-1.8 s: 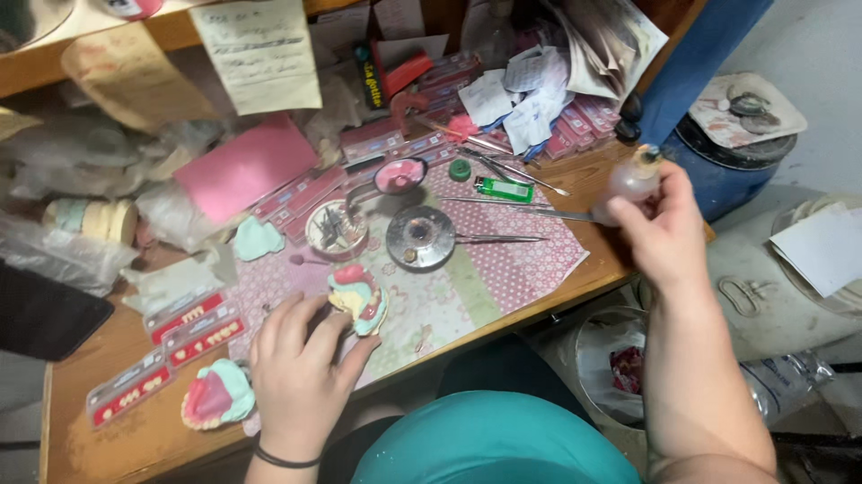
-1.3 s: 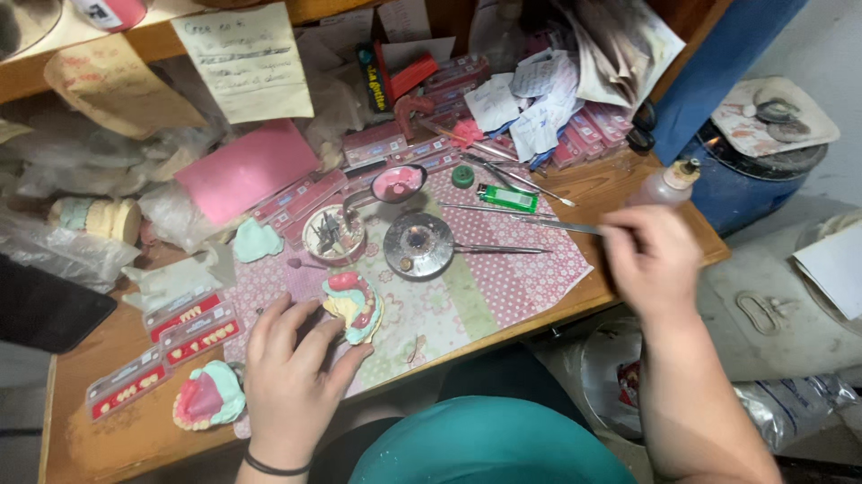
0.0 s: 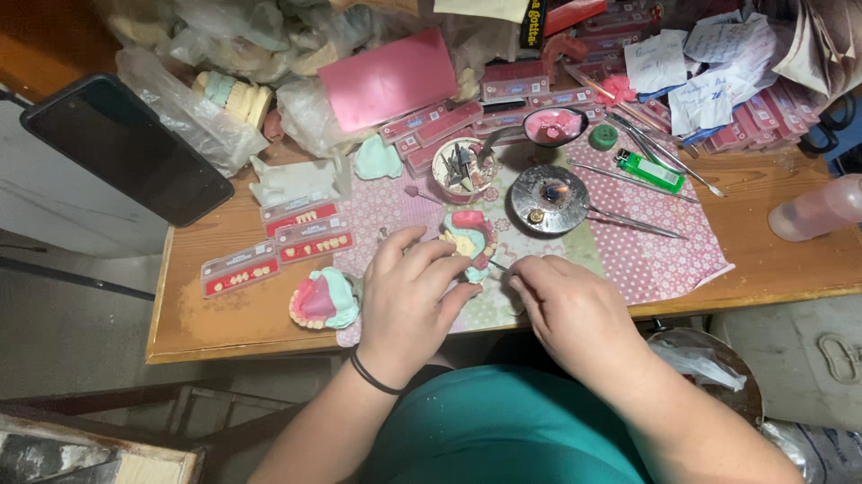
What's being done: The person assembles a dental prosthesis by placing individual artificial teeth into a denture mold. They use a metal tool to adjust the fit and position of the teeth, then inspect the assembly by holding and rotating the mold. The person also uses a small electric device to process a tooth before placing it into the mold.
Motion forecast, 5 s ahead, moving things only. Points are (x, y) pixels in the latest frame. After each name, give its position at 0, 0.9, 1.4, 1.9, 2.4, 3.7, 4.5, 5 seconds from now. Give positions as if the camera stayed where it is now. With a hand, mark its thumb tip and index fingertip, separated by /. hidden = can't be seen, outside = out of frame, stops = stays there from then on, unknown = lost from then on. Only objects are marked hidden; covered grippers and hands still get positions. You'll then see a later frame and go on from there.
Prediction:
flat metal scalpel: (504, 269) (493, 266) (491, 269) (489, 269) (487, 267) (496, 267) (487, 270) (486, 270)
right hand: (518, 282)/(521, 285) (505, 275)/(523, 292) (495, 276)/(512, 292) (496, 269)/(510, 293) (493, 267)/(508, 292) (493, 277)/(520, 286) (492, 273)/(503, 302) (490, 270)/(500, 301)

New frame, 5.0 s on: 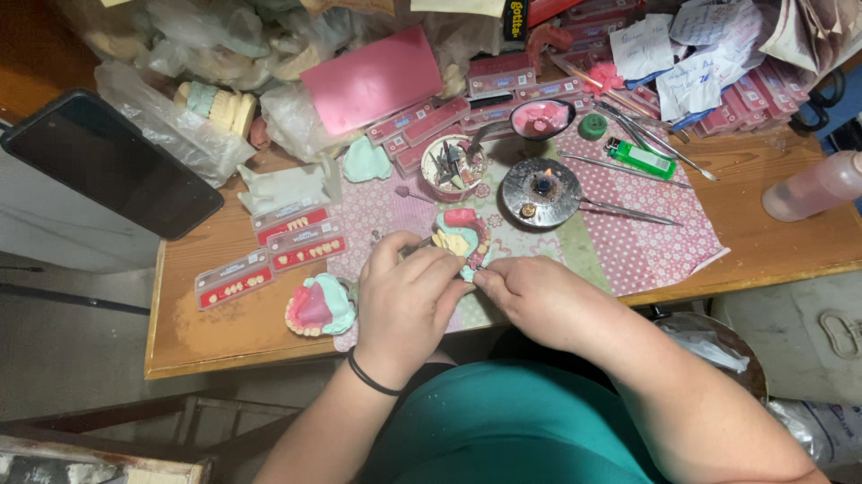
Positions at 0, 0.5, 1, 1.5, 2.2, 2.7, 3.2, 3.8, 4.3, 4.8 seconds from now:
flat metal scalpel: (480, 270) (482, 266) (479, 267) (477, 268) (591, 258) (585, 262) (640, 269) outside (685, 254) (642, 220)
denture molds on hinged brass articulator: (459, 239) (459, 239) (459, 239) (459, 239) (462, 244) (470, 246) (475, 248) (478, 247) (474, 257) (466, 267)
left hand: (461, 279)/(462, 262) (464, 279)/(460, 260) (463, 277)/(462, 261) (463, 278)/(462, 262) (469, 283)/(459, 267) (472, 286)/(462, 272) (474, 289)/(463, 271) (461, 282)/(452, 266) (461, 297)/(448, 276) (447, 321)/(408, 346)
right hand: (484, 270)/(496, 300) (485, 266)/(507, 292) (482, 267)/(503, 294) (484, 271)/(502, 299) (582, 249)/(621, 275) (565, 272)/(566, 244) (643, 274)/(631, 261) (858, 327)/(846, 324) (728, 259)/(726, 246) (631, 205)/(648, 207)

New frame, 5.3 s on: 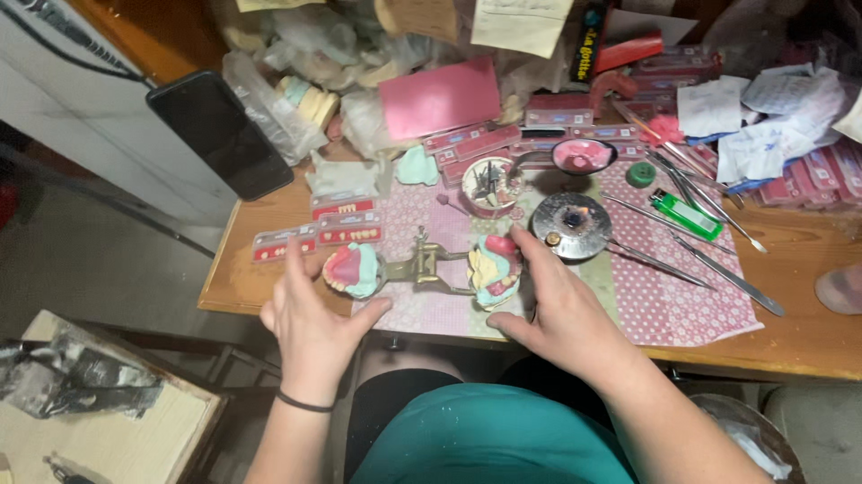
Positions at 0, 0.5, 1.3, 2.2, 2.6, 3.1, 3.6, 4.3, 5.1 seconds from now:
denture molds on hinged brass articulator: (465, 269) (455, 285) (476, 272) (480, 261) (480, 262) (480, 267) (474, 266) stops
left hand: (393, 304)/(291, 240) (372, 266)/(290, 201) (439, 248)/(483, 225) (483, 324)/(488, 214) (484, 313)/(491, 216) (487, 314)/(487, 210) (480, 307)/(480, 213) stops
right hand: (494, 323)/(516, 229) (490, 351)/(498, 235) (486, 328)/(519, 219) (482, 327)/(515, 226) (473, 330)/(512, 226) (469, 340)/(518, 232) stops

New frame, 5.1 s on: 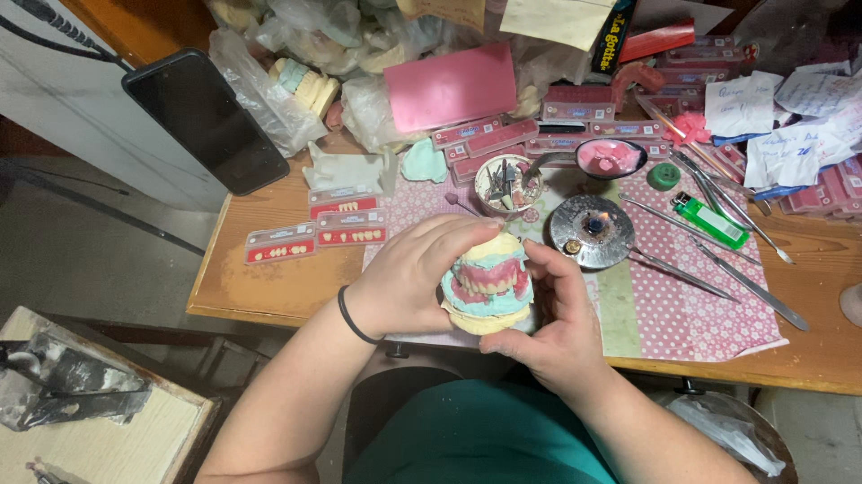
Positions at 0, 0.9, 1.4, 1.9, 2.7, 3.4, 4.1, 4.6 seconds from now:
denture molds on hinged brass articulator: (488, 280) (493, 275) (492, 266) (490, 262) (479, 248) stops
left hand: (493, 325)/(500, 228) (495, 322)/(486, 239) (494, 301)/(494, 239) (469, 309)/(491, 257) (274, 249)/(277, 229) (317, 243)/(316, 249) (337, 244)/(323, 249) (327, 231)/(317, 239)
right hand: (482, 351)/(533, 247) (518, 314)/(526, 232) (482, 320)/(524, 219) (468, 310)/(544, 210) (346, 375)/(332, 331) (327, 321)/(347, 248) (328, 326)/(348, 244) (323, 326)/(352, 239)

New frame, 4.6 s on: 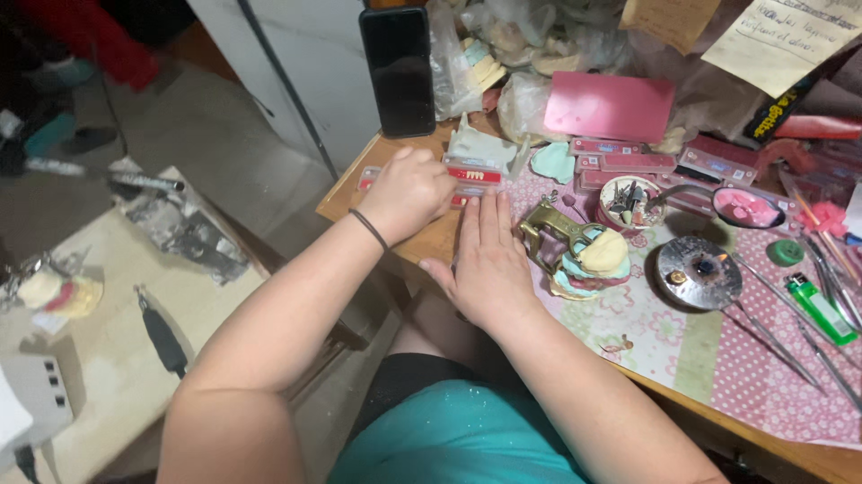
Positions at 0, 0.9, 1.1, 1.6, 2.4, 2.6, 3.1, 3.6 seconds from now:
small artificial tooth: hidden (277, 385) (211, 410) (146, 437) (38, 481) outside outside outside
black corded rotary handpiece: (162, 337) (162, 337) (162, 337) (151, 328) (130, 410) (137, 447) (160, 446) (175, 436)
left hand: (453, 191)/(441, 195) (267, 393)/(261, 392) (209, 418)/(203, 420) (74, 425)/(82, 415) (43, 481)/(29, 481) outside outside outside
right hand: (422, 266)/(473, 205) (285, 373)/(294, 381) (208, 407)/(227, 422) (126, 366)/(145, 315) (86, 460)/(69, 423) outside/(99, 483) outside/(155, 459) (105, 482)/(167, 453)

